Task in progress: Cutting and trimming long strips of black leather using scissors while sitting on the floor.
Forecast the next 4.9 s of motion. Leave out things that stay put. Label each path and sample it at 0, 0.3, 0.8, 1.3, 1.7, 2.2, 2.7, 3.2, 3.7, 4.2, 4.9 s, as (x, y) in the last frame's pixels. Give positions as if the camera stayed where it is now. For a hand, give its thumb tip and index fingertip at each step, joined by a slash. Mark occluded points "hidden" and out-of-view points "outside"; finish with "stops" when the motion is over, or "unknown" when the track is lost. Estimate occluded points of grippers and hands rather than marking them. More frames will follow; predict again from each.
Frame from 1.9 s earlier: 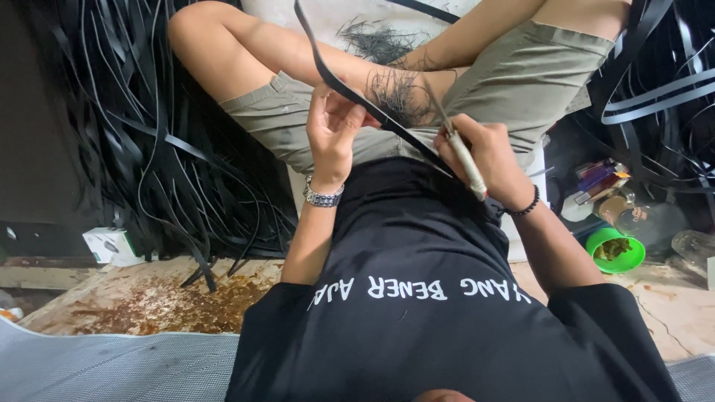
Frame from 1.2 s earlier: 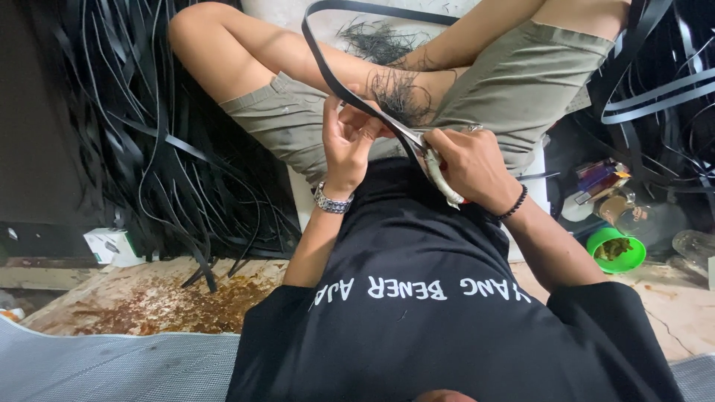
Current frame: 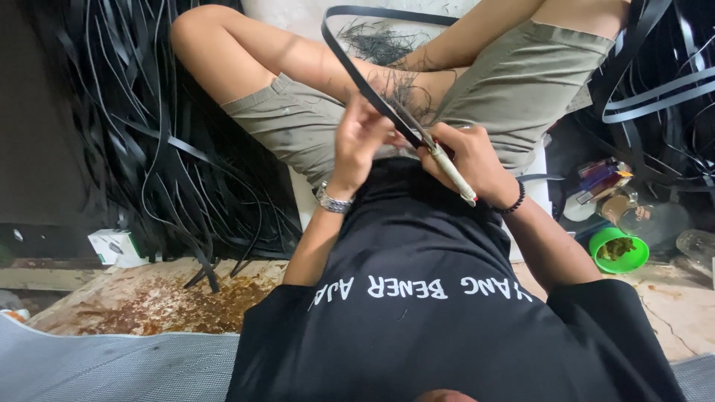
white-handled scissors: (435, 150) (455, 140) (424, 150) (425, 150) (424, 148) (432, 147) (454, 152) (423, 150) (422, 150) (422, 147) (423, 153)
long black leather strip: (385, 108) (379, 116) (380, 113) (382, 116) (387, 116) (391, 112) (386, 116) (389, 126) (394, 131) (399, 133) (399, 141)
left hand: (388, 120)/(380, 88) (361, 104)/(336, 62) (384, 117)/(355, 76) (393, 128)/(371, 88) (410, 135)/(387, 90) (408, 129)/(390, 90) (358, 100)/(331, 59) (379, 119)/(348, 80) (391, 128)/(364, 88) (395, 134)/(373, 92) (367, 113)/(342, 71)
right hand: (419, 153)/(430, 150) (435, 142)/(453, 142) (423, 152)/(432, 145) (421, 155)/(434, 148) (418, 152)/(434, 146) (416, 151)/(431, 154) (438, 152)/(454, 149) (419, 156)/(430, 148) stops

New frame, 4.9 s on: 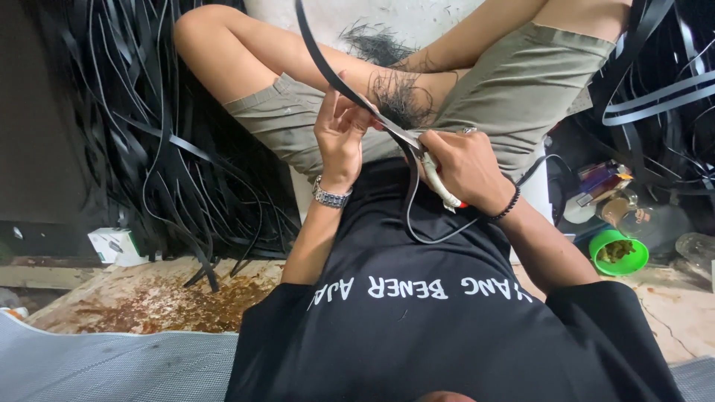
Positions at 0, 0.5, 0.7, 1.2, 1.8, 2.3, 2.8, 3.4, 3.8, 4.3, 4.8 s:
white-handled scissors: (423, 155) (420, 151) (418, 149) (419, 148) (438, 151) (466, 153) (429, 163) (436, 148) (419, 149) stops
long black leather strip: (400, 143) (402, 145) (403, 145) (406, 147) (398, 138) (388, 122) (394, 122) (367, 108) (364, 109) (371, 113) (377, 114)
left hand: (367, 115)/(343, 73) (376, 119)/(350, 83) (376, 120)/(350, 83) (393, 129)/(368, 89) (369, 104)/(349, 70) (359, 101)/(329, 53) (374, 106)/(379, 84) (358, 102)/(326, 69) (373, 117)/(349, 91) (383, 127)/(364, 95) (396, 137)/(380, 102)
right hand: (420, 158)/(429, 149) (419, 152)/(428, 148) (425, 151)/(428, 149) (418, 150)/(425, 143) (414, 158)/(425, 151) (456, 162)/(478, 148) (425, 165)/(426, 148) (415, 154)/(430, 130) (408, 148)/(421, 141) (417, 148)/(424, 142) (430, 142)/(427, 142)

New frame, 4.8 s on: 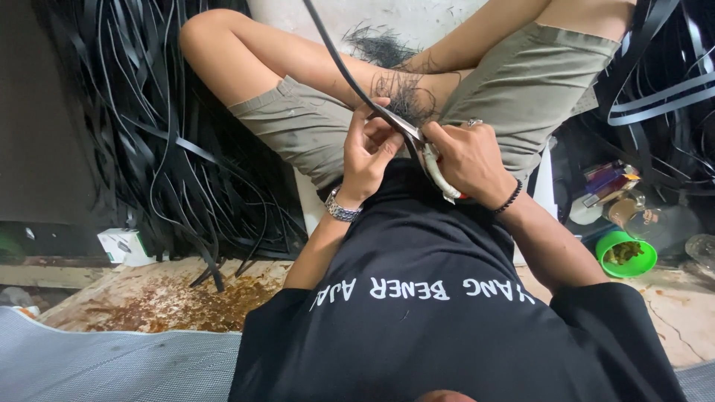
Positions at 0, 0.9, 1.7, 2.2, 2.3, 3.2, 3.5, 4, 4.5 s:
white-handled scissors: (425, 147) (448, 146) (428, 148) (426, 145) (426, 145) (441, 150) (424, 149) (425, 144) (424, 141)
long black leather strip: (382, 114) (380, 113) (388, 120) (396, 124) (396, 125) (398, 128) (402, 142) (412, 144) (413, 146)
left hand: (401, 137)/(385, 102) (356, 100)/(337, 71) (394, 128)/(380, 95) (402, 134)/(391, 101) (403, 134)/(392, 101) (355, 100)/(315, 64) (375, 117)/(344, 83) (392, 126)/(365, 85) (401, 130)/(379, 86)
right hand: (436, 142)/(433, 142) (441, 148)/(446, 134) (430, 141)/(434, 140) (432, 139)/(433, 141) (435, 140)/(436, 144) (433, 150)/(442, 144) (415, 148)/(427, 142) (428, 138)/(434, 140) (437, 136)/(435, 138)

